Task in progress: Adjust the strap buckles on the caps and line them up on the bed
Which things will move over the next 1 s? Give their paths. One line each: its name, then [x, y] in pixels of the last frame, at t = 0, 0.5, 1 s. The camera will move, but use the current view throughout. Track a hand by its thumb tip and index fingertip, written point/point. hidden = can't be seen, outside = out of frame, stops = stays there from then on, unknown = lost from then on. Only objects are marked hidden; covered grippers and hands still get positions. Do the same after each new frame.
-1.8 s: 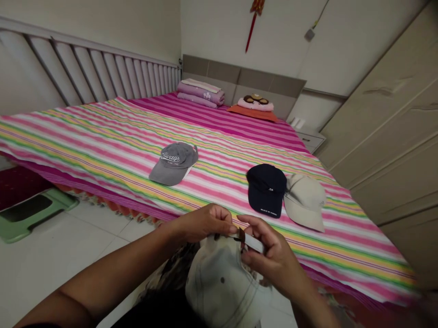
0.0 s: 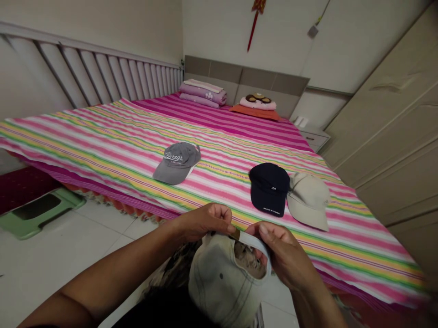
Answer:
left hand: [235, 229]/[227, 226] [234, 233]/[233, 236] [232, 235]/[231, 236]

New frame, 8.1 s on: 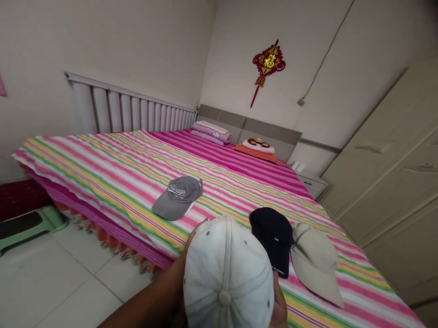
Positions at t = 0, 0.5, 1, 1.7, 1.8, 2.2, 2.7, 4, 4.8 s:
pale blue cap with polo logo: [228, 276] [216, 287] [215, 296] [218, 266] [222, 254] [222, 236] [223, 236] [224, 236] [234, 215]
right hand: [268, 271]/[250, 267] [261, 271]/[248, 263] [256, 264]/[243, 262] [247, 231]/[242, 229] [248, 221]/[245, 219] [246, 223]/[243, 224] [243, 225]/[240, 224] [228, 264]/[228, 269] [240, 235]/[245, 239]

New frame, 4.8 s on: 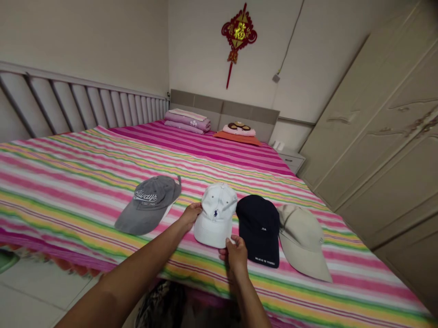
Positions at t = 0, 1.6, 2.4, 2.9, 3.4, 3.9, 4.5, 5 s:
gray cap with 'Always' lettering: [148, 203] [148, 203] [135, 202] [124, 201] [129, 183] [179, 298] outside outside
left hand: [205, 212]/[206, 206] [186, 238]/[184, 229] [118, 226]/[115, 221] [112, 224]/[105, 224] [117, 208]/[112, 198] outside/[164, 309] [148, 290]/[165, 266] [134, 266]/[155, 247]
right hand: [226, 234]/[231, 236] [220, 262]/[222, 268] [200, 306]/[205, 320] unknown

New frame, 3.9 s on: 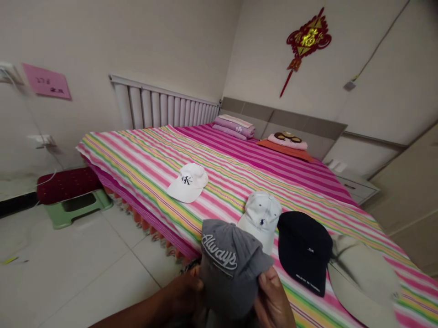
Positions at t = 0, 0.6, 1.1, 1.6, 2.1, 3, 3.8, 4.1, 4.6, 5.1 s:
gray cap with 'Always' lettering: [230, 268] [223, 289] [231, 299] [249, 307] outside outside outside outside outside outside
left hand: [205, 291]/[217, 270] [207, 252]/[218, 240] [200, 230]/[213, 223] [216, 246]/[232, 226] [242, 280]/[252, 266] [284, 318]/[278, 300] [270, 311]/[279, 297] [265, 293]/[266, 279] [265, 293]/[263, 277] [264, 297]/[266, 284]
right hand: [260, 273]/[253, 256] [264, 281]/[255, 272] [290, 284]/[275, 270] outside/[284, 287] outside [285, 311]/[282, 321] [286, 298]/[280, 309] [288, 302]/[283, 312] [278, 305]/[274, 314] [271, 299]/[269, 312]

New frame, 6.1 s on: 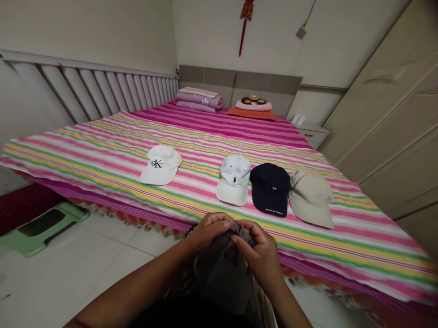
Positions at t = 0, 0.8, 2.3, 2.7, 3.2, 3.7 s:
gray cap with 'Always' lettering: [224, 272] [227, 276] [244, 274] [238, 275] [235, 273] [234, 274]
left hand: [232, 225]/[233, 230] [231, 224]/[228, 231] [235, 223]/[237, 224] [243, 234]/[240, 234] [237, 234]/[240, 235] [239, 232]/[236, 234]
right hand: [234, 236]/[236, 224] [239, 240]/[239, 236] [247, 236]/[247, 231] [248, 224]/[250, 229] [247, 219]/[250, 224] [244, 231]/[250, 232]

